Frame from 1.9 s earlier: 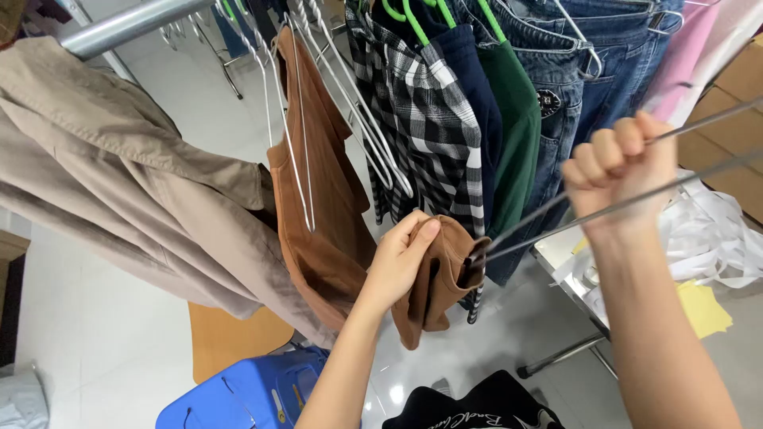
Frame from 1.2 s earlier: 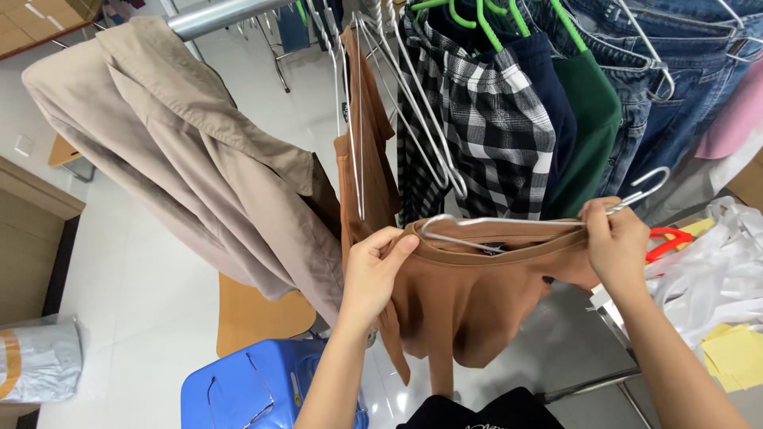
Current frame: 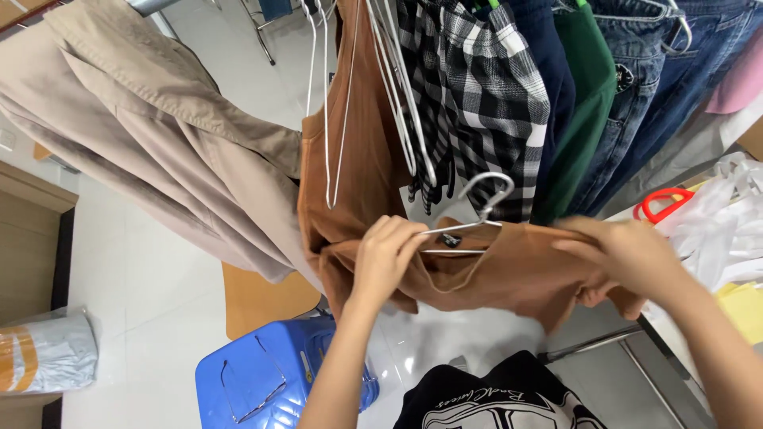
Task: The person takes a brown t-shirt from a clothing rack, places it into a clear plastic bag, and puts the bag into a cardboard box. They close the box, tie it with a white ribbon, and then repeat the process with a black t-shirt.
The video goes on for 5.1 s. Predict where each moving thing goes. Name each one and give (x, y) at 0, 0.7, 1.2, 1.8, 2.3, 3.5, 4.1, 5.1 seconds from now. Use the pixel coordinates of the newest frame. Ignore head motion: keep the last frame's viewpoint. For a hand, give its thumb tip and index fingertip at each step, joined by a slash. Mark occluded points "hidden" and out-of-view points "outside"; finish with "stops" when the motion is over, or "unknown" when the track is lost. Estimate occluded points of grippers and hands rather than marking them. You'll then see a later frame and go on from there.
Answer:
brown t-shirt: (501, 272) (553, 354) (507, 235) (447, 83) (471, 100) (760, 347) stops
white wire hanger: (479, 229) (503, 234) (479, 114) outside outside hidden hidden hidden
left hand: (427, 234)/(426, 234) (444, 223)/(444, 219) (419, 192)/(420, 175) (475, 207)/(472, 178) (495, 228)/(497, 201) outside outside outside
right hand: (560, 247)/(562, 233) (678, 364)/(638, 347) unknown

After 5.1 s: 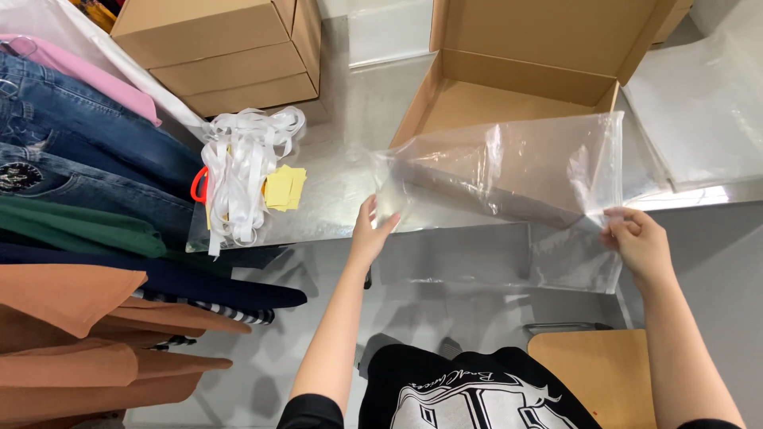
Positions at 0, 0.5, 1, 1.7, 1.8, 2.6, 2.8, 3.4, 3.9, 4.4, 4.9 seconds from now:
clear plastic bag: (501, 197) (504, 208) (488, 209) (456, 222) (442, 227) (398, 239) (389, 242) (340, 250) (276, 289) (275, 283) (379, 266)
left hand: (396, 215)/(375, 197) (381, 191)/(382, 188) (357, 186)/(361, 189) (368, 194)/(369, 194) (399, 196)/(399, 197) (379, 207)/(369, 214) (383, 208)/(377, 216) (236, 215)/(241, 229) (265, 249)/(263, 252) (154, 296)/(165, 300) (305, 243)/(294, 225)
right hand: (614, 220)/(605, 216) (617, 203)/(614, 205) (614, 173)/(606, 182) (586, 162)/(616, 140) (516, 166)/(512, 146) (427, 191)/(426, 191) (420, 184)/(419, 185) (485, 222)/(488, 230) (383, 269)/(373, 233) (405, 221)/(408, 216) (383, 209)/(395, 198)

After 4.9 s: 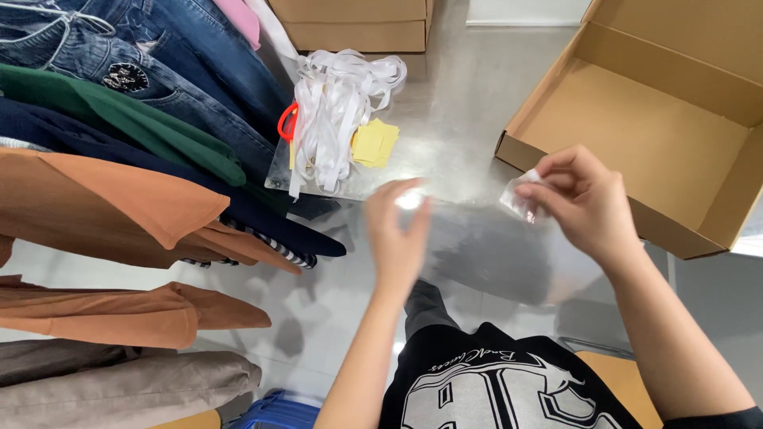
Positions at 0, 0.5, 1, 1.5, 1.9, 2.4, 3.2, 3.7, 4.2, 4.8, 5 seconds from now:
clear plastic bag: (507, 250) (529, 281) (523, 263) (496, 204) (455, 204) (512, 208) (581, 234) (553, 212) (597, 198) (581, 213) (620, 214)
left hand: (419, 206)/(412, 185) (521, 197)/(520, 209) (474, 185)/(478, 198) (384, 164)/(391, 177) (352, 140)/(362, 153) (355, 151)/(389, 150) (470, 196)/(484, 183) (438, 165)/(453, 161) (451, 169)/(480, 146) (480, 161)/(464, 117) (520, 192)/(523, 181)
right hand: (524, 189)/(541, 180) (528, 193)/(520, 198) (531, 199)/(523, 207) (637, 198)/(622, 200) (532, 242)/(520, 243) (697, 182)/(632, 167) (761, 185)/(696, 179) (750, 175)/(726, 177) outside (702, 229)/(684, 212) (746, 240)/(736, 217)

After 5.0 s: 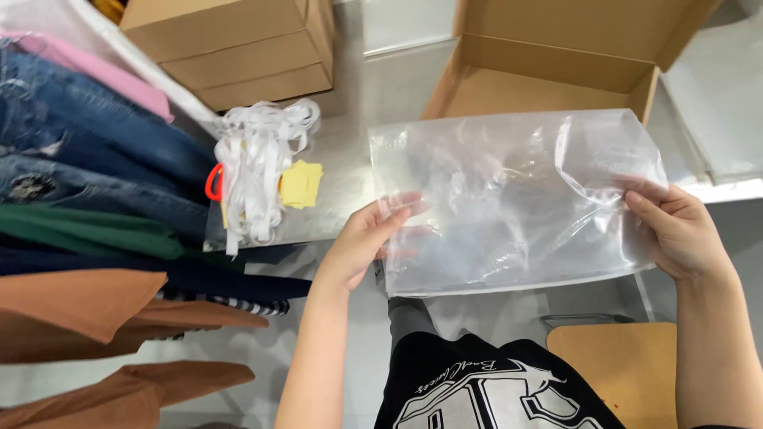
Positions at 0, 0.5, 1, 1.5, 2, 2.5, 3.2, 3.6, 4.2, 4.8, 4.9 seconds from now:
clear plastic bag: (519, 203) (634, 191) outside outside (757, 98) stops
plain cardboard mailer box: (548, 83) (548, 83) (548, 83) (548, 83) (548, 83) (548, 83) (544, 102) (554, 115) (538, 123) (528, 117) (531, 109)
left hand: (409, 209)/(418, 196) (521, 173)/(520, 180) (734, 99)/(726, 103) outside (714, 131)/(678, 122) (569, 99)/(568, 103) (416, 134)/(417, 136) (416, 133)/(418, 132) (411, 135)/(425, 134) (413, 130)/(409, 112) (406, 115)/(412, 97)
right hand: (632, 198)/(620, 180) outside outside outside outside outside (701, 19)/(700, 11) (728, 52)/outside (650, 193)/(639, 166) (635, 210)/(624, 179) (649, 188)/(643, 157)

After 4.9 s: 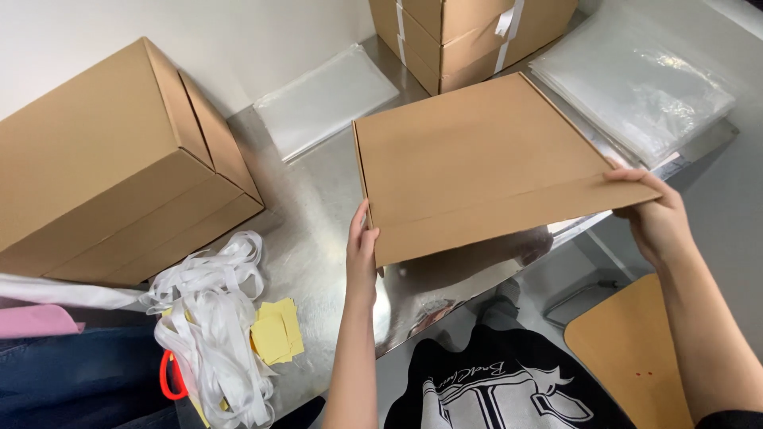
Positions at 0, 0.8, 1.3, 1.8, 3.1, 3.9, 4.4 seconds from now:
plain cardboard mailer box: (483, 167) (509, 148) (503, 129) (501, 132) (520, 193) (246, 149) (137, 149)
left hand: (375, 230)/(368, 203) (365, 180)/(325, 159) (350, 148)/(334, 113) (356, 139)/(336, 101) (377, 271)/(344, 211) outside (42, 280)/outside
right hand: (626, 205)/(611, 182) (667, 117)/(678, 110) (648, 99)/(646, 69) (643, 95)/(651, 51) (694, 185)/(678, 119) (360, 273)/(372, 206) (202, 209)/(167, 162)

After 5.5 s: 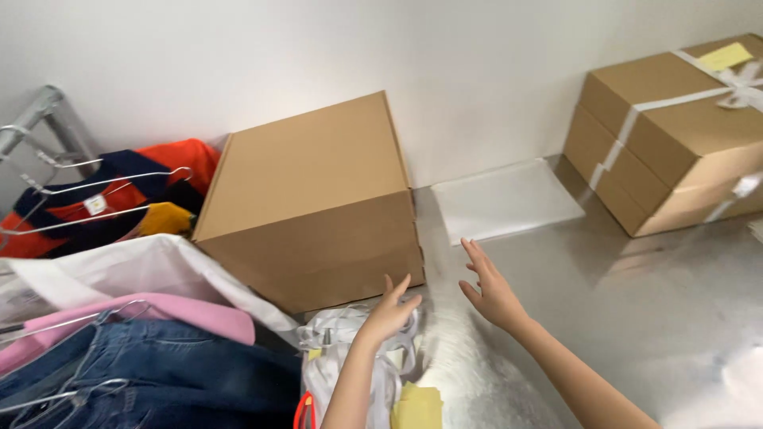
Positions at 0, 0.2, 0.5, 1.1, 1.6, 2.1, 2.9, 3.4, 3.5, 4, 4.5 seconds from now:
ribbon-tied cardboard box with yellow note: (697, 101) (697, 101) (697, 101) (697, 101) (719, 103) (712, 119) (666, 245) (577, 299) (572, 310) stops
left hand: (423, 300)/(408, 276) (477, 295)/(456, 262) (591, 272)/(561, 250) (692, 192)/(678, 183) (678, 190)/(670, 190) (627, 156)/(599, 162) (564, 319)/(548, 302) (502, 405)/(493, 385) (498, 409)/(489, 392) (510, 390)/(493, 362) (514, 385)/(499, 364)
right hand: (466, 284)/(466, 238) (544, 269)/(564, 219) (689, 229)/(722, 194) outside outside outside outside (747, 346)/(720, 328) (733, 354)/(710, 336) (674, 318)/(680, 293) (582, 270)/(588, 268)

